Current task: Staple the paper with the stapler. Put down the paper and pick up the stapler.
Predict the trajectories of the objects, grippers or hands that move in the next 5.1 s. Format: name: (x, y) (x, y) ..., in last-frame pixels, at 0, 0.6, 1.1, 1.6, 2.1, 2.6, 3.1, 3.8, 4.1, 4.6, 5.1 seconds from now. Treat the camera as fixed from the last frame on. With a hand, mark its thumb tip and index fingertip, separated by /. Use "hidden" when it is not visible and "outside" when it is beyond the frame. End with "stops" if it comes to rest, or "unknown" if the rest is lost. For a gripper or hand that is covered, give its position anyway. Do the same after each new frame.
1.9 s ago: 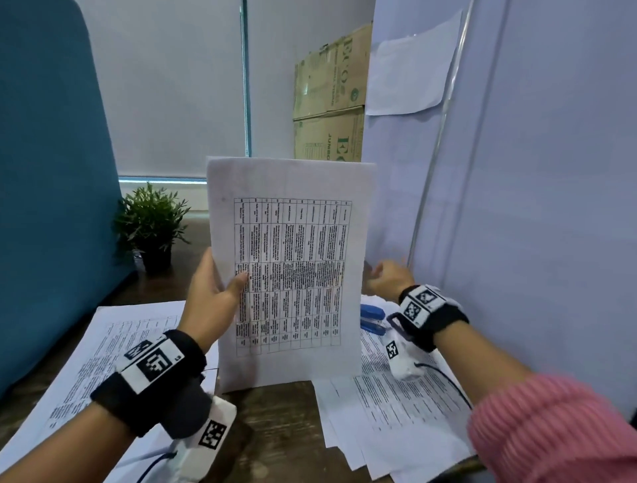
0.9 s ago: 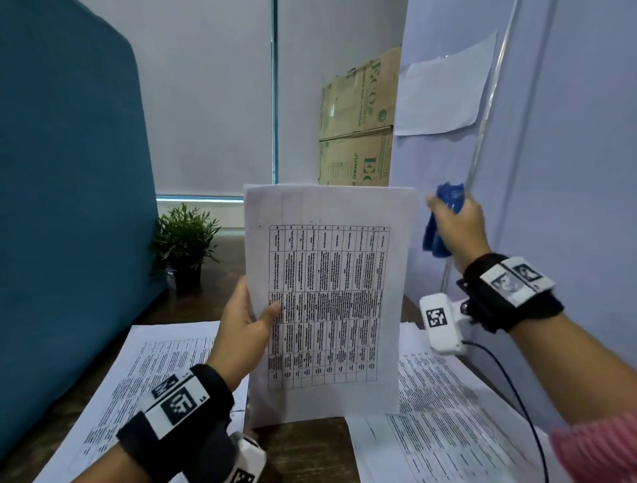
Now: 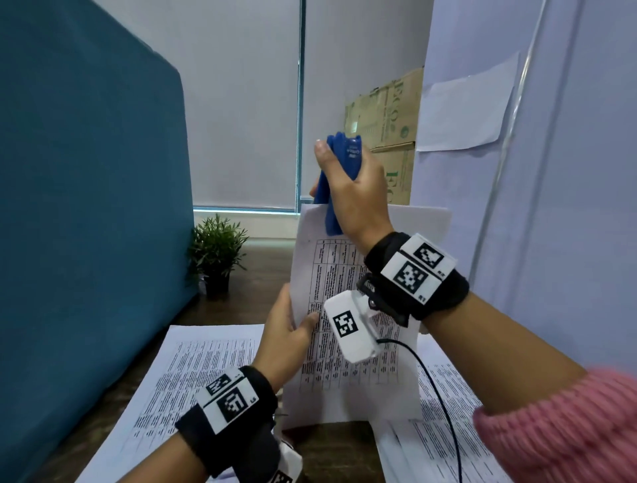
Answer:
printed paper set with table: (356, 309) (364, 316) (367, 321) (355, 312) (344, 296) (269, 269) (202, 362) (208, 391) stops
blue stapler: (338, 181) (333, 177) (335, 176) (465, 221) (465, 418) (457, 418) (457, 418) (457, 418) (457, 418) (463, 407) (396, 383)
loose printed paper sheets: (443, 413) (443, 413) (443, 413) (443, 413) (443, 413) (443, 413) (443, 413) (443, 413) (443, 413) (443, 413) (438, 426)
left hand: (318, 312)/(318, 284) (322, 318)/(322, 288) (325, 320)/(323, 286) (308, 304)/(306, 279) (298, 291)/(296, 264) (220, 252)/(214, 238) (164, 344)/(152, 333) (217, 359)/(222, 336) (342, 353)/(354, 344) (407, 447)/(421, 415) outside/(433, 474)
right hand: (317, 140)/(326, 163) (314, 130)/(322, 160) (320, 126)/(326, 155) (452, 187)/(472, 197) (431, 422)/(454, 403) (335, 349)/(336, 356) (260, 412)/(271, 389) (292, 396)/(297, 390) (401, 350)/(411, 351) (446, 420)/(446, 393) (375, 384)/(381, 377)

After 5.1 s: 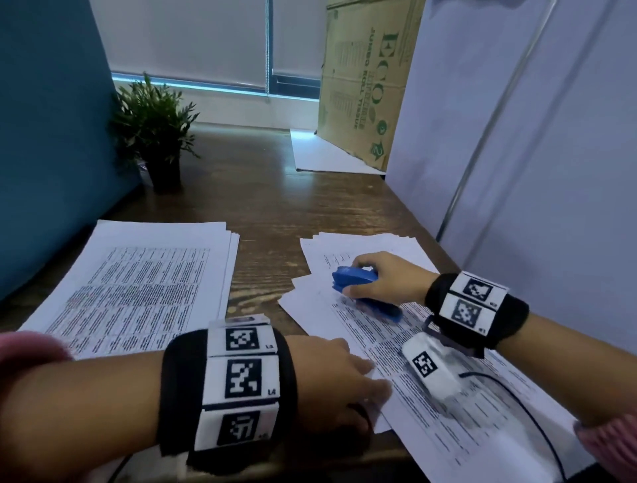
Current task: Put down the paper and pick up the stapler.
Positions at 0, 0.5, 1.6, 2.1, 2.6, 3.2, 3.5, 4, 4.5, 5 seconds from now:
blue stapler: (365, 292) (347, 292) (337, 295) (334, 294) (331, 297) (332, 303) (320, 297) (318, 295) (334, 298) (323, 297)
loose printed paper sheets: (418, 359) (399, 351) stops
left hand: (368, 417)/(394, 379) (294, 298)/(322, 284) (299, 340)/(330, 314) (297, 341)/(330, 319) (284, 351)/(326, 330) stops
right hand: (341, 289)/(349, 282) (325, 296)/(331, 286) (319, 294)/(331, 286) (316, 294)/(330, 284) (313, 303)/(323, 290) (316, 306)/(330, 297) (316, 301)/(321, 293) (315, 300)/(320, 292) (314, 299)/(335, 292) (313, 299)/(319, 288)

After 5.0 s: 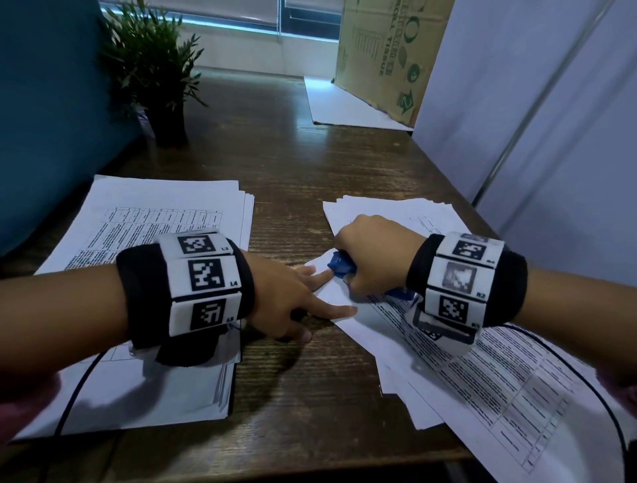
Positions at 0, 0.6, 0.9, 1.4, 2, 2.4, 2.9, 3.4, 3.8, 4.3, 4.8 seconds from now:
blue stapler: (366, 275) (395, 268) (397, 261) (400, 264) (404, 267) (406, 269) (406, 269) (406, 269) (406, 269) (406, 269) (396, 261)
right hand: (344, 272)/(353, 261) (368, 271)/(379, 257) (369, 257)/(352, 241) (329, 265)/(335, 266) (340, 260)/(345, 260) (341, 261)/(346, 264) (337, 262)/(339, 265) (330, 262)/(333, 259) (348, 258)/(352, 265) (357, 247)/(357, 249) (372, 271)/(375, 260)

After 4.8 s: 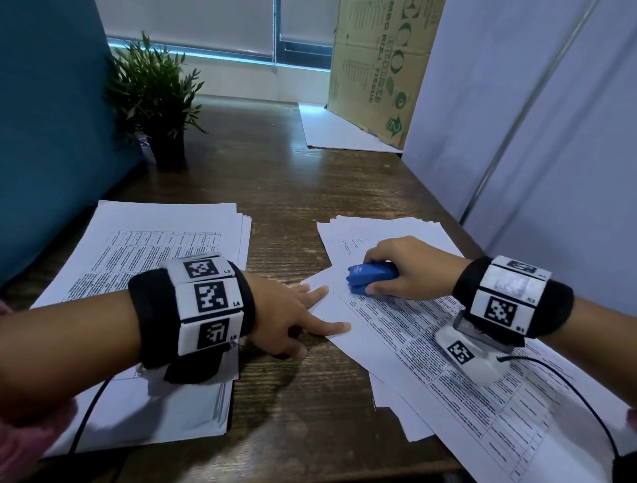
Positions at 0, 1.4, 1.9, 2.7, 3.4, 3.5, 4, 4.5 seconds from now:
blue stapler: (383, 279) (361, 285) (366, 297) (363, 291) (362, 290) (363, 291) (354, 287) (352, 290)
right hand: (364, 288)/(367, 277) (344, 292)/(346, 282) (340, 294)/(353, 287) (338, 294)/(349, 286) (337, 293)/(347, 283) (337, 293)/(349, 284) (340, 294)/(344, 285) (341, 294)/(342, 284)

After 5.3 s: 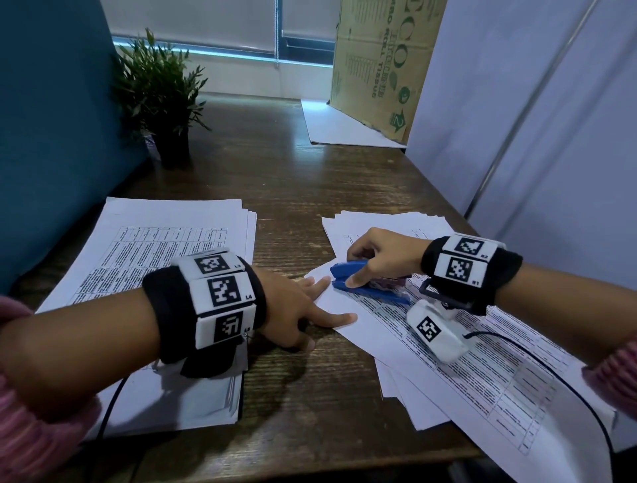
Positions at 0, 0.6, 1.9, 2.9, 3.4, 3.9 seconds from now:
blue stapler: (368, 282) (357, 283) hidden (402, 265) stops
right hand: (343, 282)/(359, 278) (345, 286)/(342, 276) (347, 289)/(336, 282) (346, 268)/(343, 263) (348, 266)/(350, 265) (351, 266)/(343, 259)

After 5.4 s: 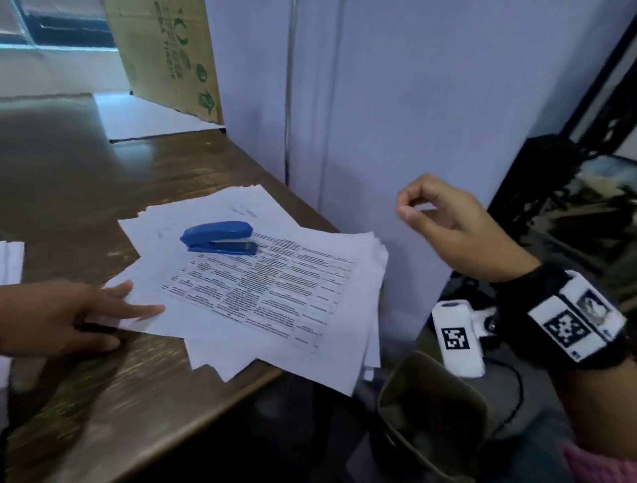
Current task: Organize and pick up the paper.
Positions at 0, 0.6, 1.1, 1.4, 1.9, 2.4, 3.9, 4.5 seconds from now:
loose printed paper sheets: (257, 289) (257, 289) (257, 289) (257, 289) (270, 289) (260, 282) (135, 189) (35, 164)

